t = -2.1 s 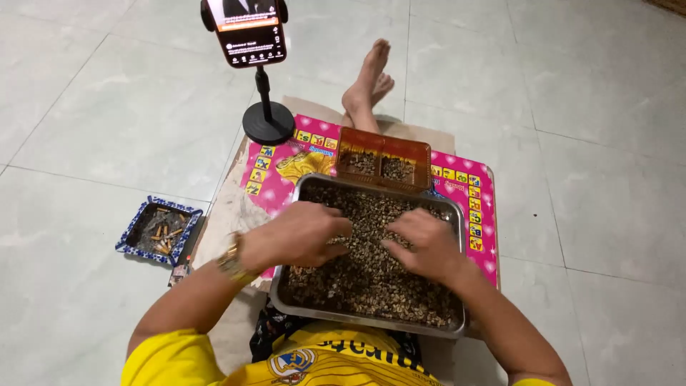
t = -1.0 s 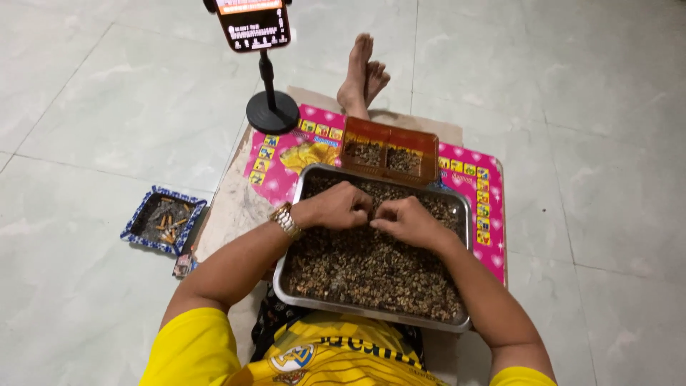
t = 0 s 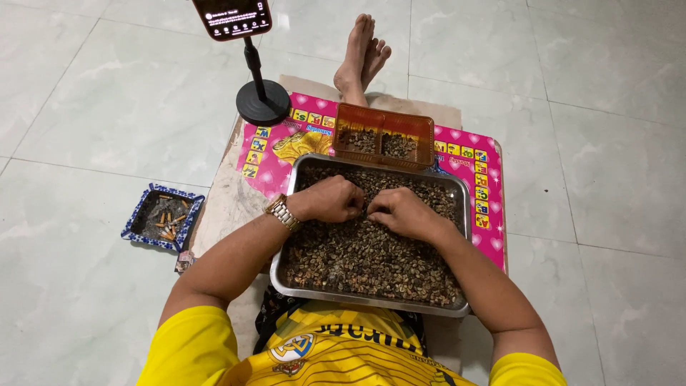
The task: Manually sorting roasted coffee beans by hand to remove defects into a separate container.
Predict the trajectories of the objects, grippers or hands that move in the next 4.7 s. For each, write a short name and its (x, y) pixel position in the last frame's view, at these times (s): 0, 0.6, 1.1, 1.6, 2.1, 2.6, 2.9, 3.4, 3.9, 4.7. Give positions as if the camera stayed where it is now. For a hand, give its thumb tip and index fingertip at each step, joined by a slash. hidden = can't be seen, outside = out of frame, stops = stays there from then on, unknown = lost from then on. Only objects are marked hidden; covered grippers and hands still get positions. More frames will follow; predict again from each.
left hand: (359, 209)/(359, 207) (355, 206)/(354, 211) (354, 198)/(355, 207) (356, 215)/(355, 209) (358, 205)/(360, 210) (369, 150)/(377, 146) (379, 157)/(382, 145) (357, 222)/(354, 215) (367, 211)/(366, 210) (360, 207)/(360, 203)
right hand: (372, 215)/(372, 215) (373, 210)/(374, 212) (380, 212)/(376, 212) (375, 229)/(374, 222) (371, 217)/(368, 216) (380, 197)/(376, 196) (408, 147)/(409, 126) (384, 228)/(382, 215) (378, 215)/(376, 220) (381, 216)/(381, 212)

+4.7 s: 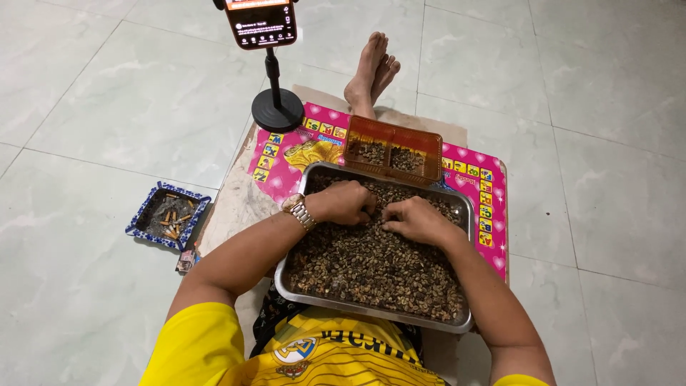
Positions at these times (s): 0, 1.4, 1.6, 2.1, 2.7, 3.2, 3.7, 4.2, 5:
left hand: (367, 218)/(367, 214) (374, 221)/(372, 220) (380, 217)/(375, 216) (409, 159)/(396, 132) (348, 290)/(351, 282) (368, 226)/(365, 213) (377, 216)/(383, 213) (371, 202)/(364, 210) (369, 200)/(374, 207)
right hand: (387, 228)/(387, 224) (385, 223)/(390, 228) (395, 207)/(398, 215) (423, 159)/(417, 138) (404, 284)/(396, 278) (385, 233)/(386, 209) (388, 214)/(384, 209) (394, 218)/(390, 223) (388, 224)/(386, 223)

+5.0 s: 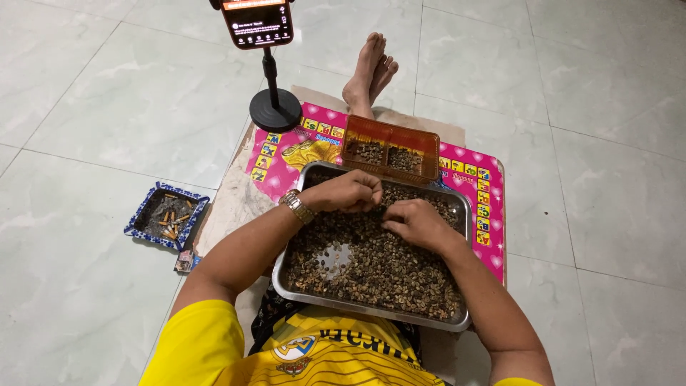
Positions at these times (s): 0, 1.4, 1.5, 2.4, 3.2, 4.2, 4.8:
left hand: (368, 198)/(373, 205) (384, 212)/(380, 211) (386, 209)/(381, 210) (374, 225)/(375, 219) (369, 221)/(370, 218) (378, 219)/(376, 219) (391, 104)/(389, 125)
right hand: (387, 222)/(385, 221) (399, 208)/(395, 215) (409, 207)/(401, 211) (402, 207)/(397, 216) (390, 218)/(393, 220) (387, 223)/(383, 223) (393, 217)/(401, 227)

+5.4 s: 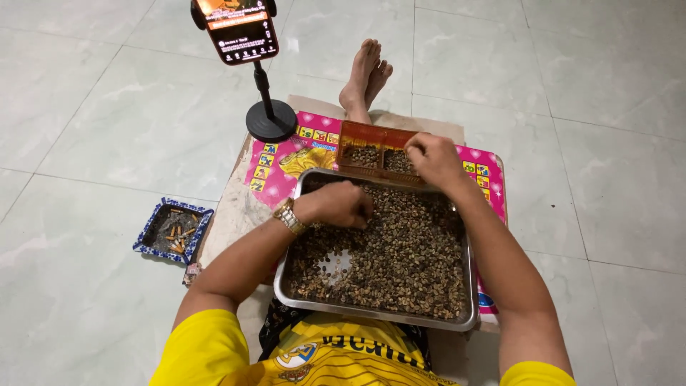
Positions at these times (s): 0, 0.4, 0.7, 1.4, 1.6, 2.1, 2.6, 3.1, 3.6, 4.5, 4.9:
left hand: (366, 225)/(369, 217) (369, 228)/(372, 225) (369, 218)/(374, 219) (365, 225)/(365, 218) (367, 233)/(356, 229) (380, 178)/(382, 175) (365, 234)/(365, 227) (365, 216)/(368, 218) (366, 226)/(367, 222) (366, 207)/(368, 207) (365, 222)/(366, 219)
right hand: (410, 150)/(405, 152) (386, 231)/(387, 219) (385, 237)/(380, 231) (405, 179)/(404, 173) (398, 184)/(397, 169) (388, 236)/(387, 231) (389, 228)/(388, 227) (388, 232)/(384, 224) (386, 222)/(388, 219) (384, 228)/(387, 227) (387, 215)/(389, 217)

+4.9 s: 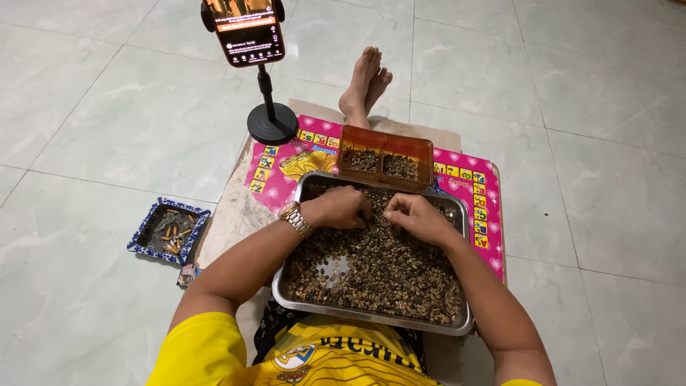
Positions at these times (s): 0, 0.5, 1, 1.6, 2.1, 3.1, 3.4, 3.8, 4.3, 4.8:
left hand: (365, 223)/(366, 220) (369, 210)/(370, 216) (362, 229)/(364, 229) (377, 218)/(370, 222) (366, 237)/(368, 229) (371, 235)/(371, 227) (370, 235)/(366, 231) (377, 217)/(373, 219) (366, 236)/(367, 232) (377, 211)/(363, 215)
right hand: (387, 217)/(389, 219) (386, 234)/(387, 233) (385, 227)/(386, 226) (385, 223)/(391, 228) (384, 240)/(381, 232) (383, 231)/(385, 235) (402, 227)/(395, 230) (385, 247)/(383, 244) (381, 234)/(379, 235) (397, 216)/(392, 216)

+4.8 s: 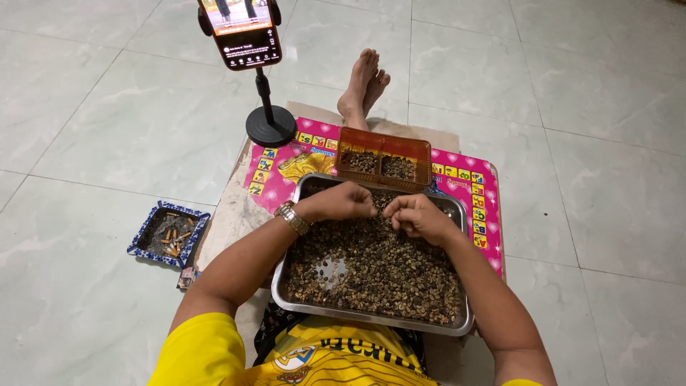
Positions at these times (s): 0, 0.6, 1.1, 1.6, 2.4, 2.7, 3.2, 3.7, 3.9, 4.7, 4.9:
left hand: (376, 211)/(362, 216) (365, 237)/(364, 235) (367, 240)/(370, 233) (378, 223)/(367, 230) (366, 237)/(366, 234) (365, 209)/(364, 210) (364, 241)/(363, 237) (366, 215)/(358, 218) (361, 202)/(355, 200) (365, 230)/(358, 235) (375, 223)/(371, 228)
right hand: (396, 216)/(390, 216) (382, 241)/(378, 240) (381, 235)/(387, 237) (387, 219)/(387, 222) (382, 236)/(380, 236) (396, 222)/(389, 223) (383, 245)/(380, 242) (382, 234)/(386, 235) (380, 228)/(387, 232) (378, 233)/(385, 235) (384, 220)/(392, 230)

